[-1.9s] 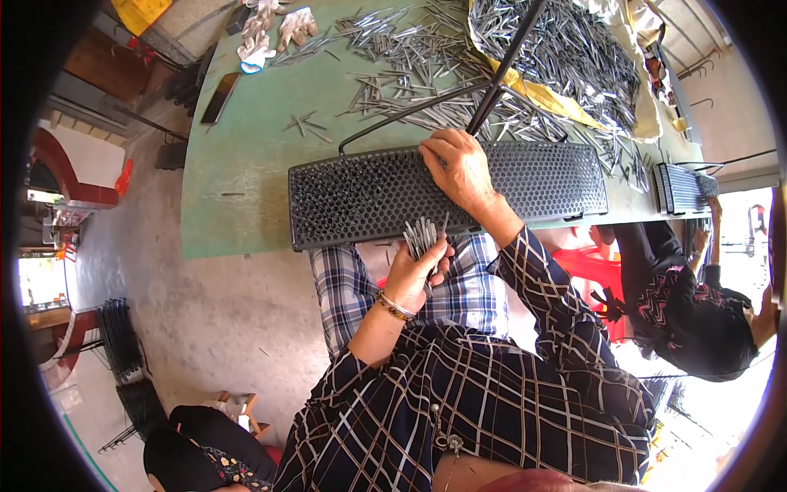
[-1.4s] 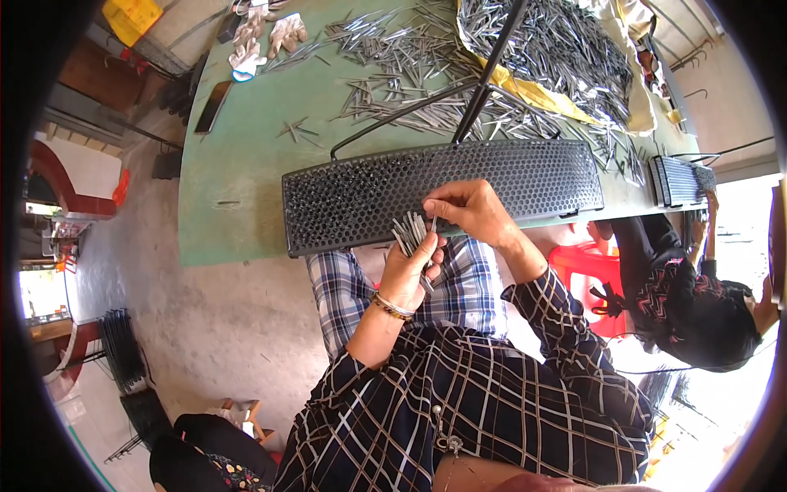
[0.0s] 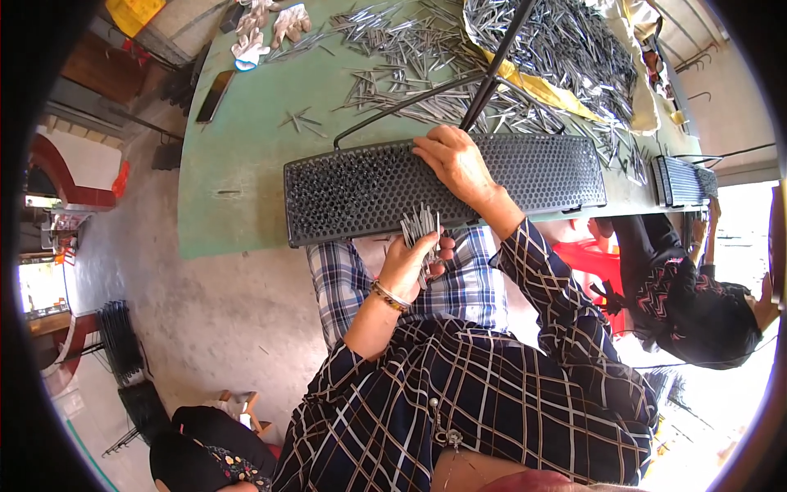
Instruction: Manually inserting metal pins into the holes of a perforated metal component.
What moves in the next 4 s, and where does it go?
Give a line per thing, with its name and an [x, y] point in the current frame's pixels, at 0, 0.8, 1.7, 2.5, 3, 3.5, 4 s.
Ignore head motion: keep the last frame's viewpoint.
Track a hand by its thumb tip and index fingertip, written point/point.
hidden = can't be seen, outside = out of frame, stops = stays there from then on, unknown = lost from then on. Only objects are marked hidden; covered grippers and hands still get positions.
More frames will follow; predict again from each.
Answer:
right hand: [422, 152]/[421, 141] [429, 162]/[428, 159] [394, 154]/[399, 147] [410, 190]/[418, 182] [417, 149]/[418, 138] [410, 147]/[413, 137] [418, 186]/[423, 178]

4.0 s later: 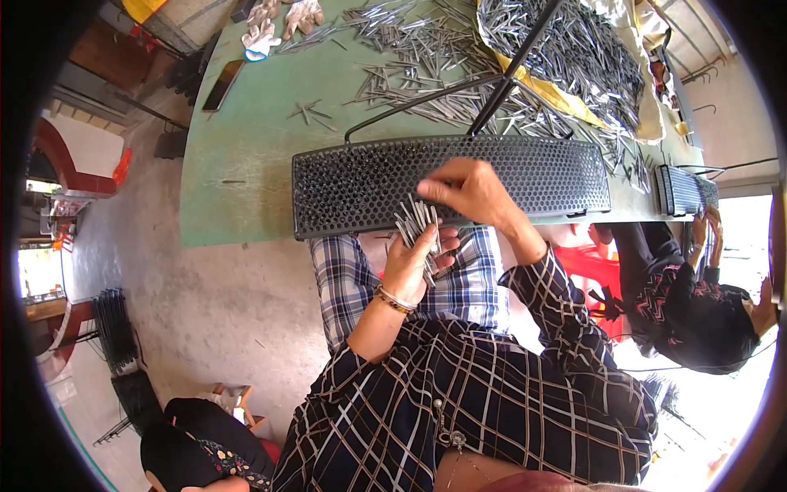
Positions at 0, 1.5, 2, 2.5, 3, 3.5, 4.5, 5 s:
right hand: [430, 182]/[435, 175] [445, 155]/[448, 153] [437, 138]/[439, 132] [434, 149]/[436, 143] [433, 153]/[435, 143] [423, 158]/[424, 149] [425, 192]/[425, 186] [416, 151]/[418, 142]

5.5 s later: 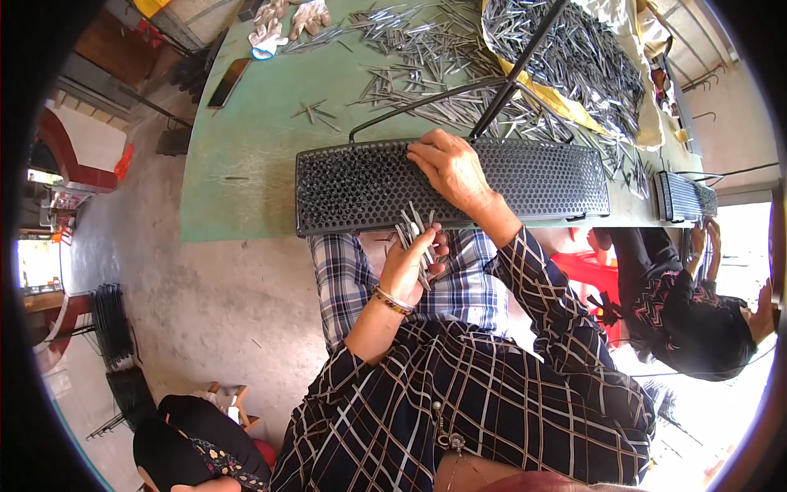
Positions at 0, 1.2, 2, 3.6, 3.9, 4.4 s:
right hand: [417, 157]/[417, 147] [434, 140]/[435, 133] [426, 159]/[426, 145] [411, 159]/[413, 150] [414, 173]/[420, 164] [423, 196]/[424, 197]

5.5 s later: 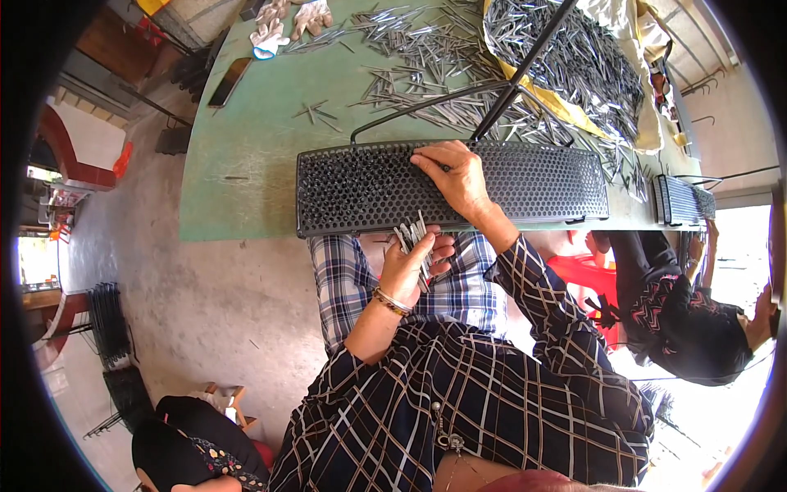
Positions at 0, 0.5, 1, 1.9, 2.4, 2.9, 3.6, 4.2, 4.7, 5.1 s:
right hand: [418, 162]/[422, 153] [419, 168]/[422, 158] [419, 165]/[421, 153] [407, 154]/[408, 146] [399, 170]/[398, 160] [404, 175]/[405, 163] [423, 156]/[424, 152] [420, 156]/[422, 149] [415, 159]/[418, 151] [414, 162]/[415, 155]

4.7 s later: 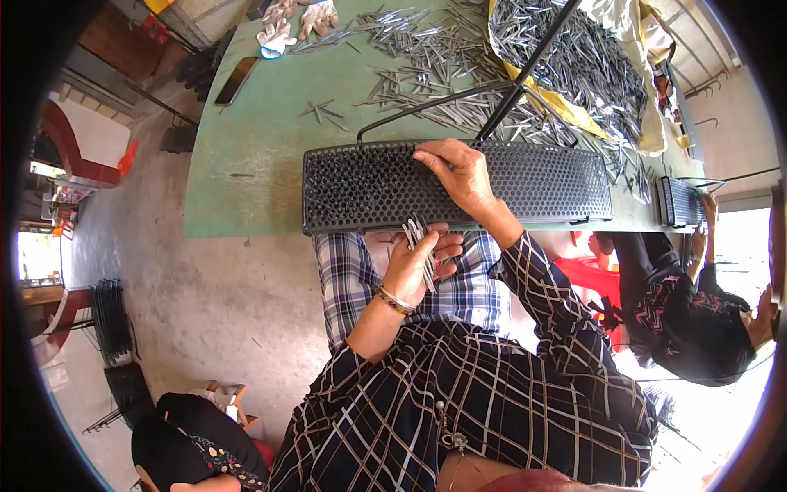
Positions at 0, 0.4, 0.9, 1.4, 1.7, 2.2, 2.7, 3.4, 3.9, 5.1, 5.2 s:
right hand: [422, 157]/[424, 150] [420, 160]/[421, 154] [420, 167]/[420, 158] [420, 166]/[423, 160] [419, 169]/[424, 161] [423, 210]/[426, 211] [419, 163]/[424, 156] [411, 173]/[413, 163] [404, 172]/[404, 160] [420, 166]/[422, 158] [418, 167]/[419, 159]

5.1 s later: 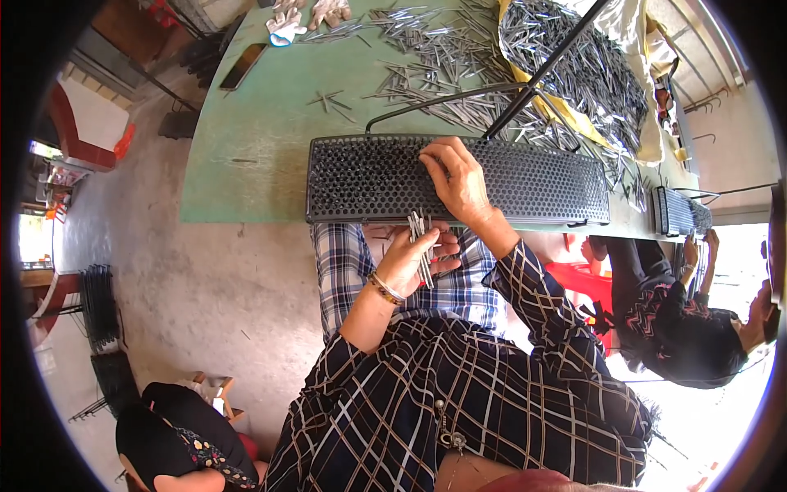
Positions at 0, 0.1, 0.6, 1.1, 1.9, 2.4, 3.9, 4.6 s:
bundle of metal pins: [421, 240] [420, 240] [420, 239] [420, 236] [424, 235] [422, 239] [424, 258] [416, 271]
left hand: [435, 229]/[446, 226] [434, 230]/[445, 227] [434, 227]/[444, 229] [433, 225]/[447, 225] [438, 221]/[450, 224] [435, 225]/[447, 226] [439, 257]/[451, 257] [429, 274]/[439, 273]
right hand: [428, 160]/[430, 153] [425, 161]/[426, 154] [421, 162]/[421, 154] [427, 169]/[428, 161] [449, 142]/[449, 142] [441, 157]/[442, 149] [435, 161]/[437, 152] [432, 165]/[435, 158]

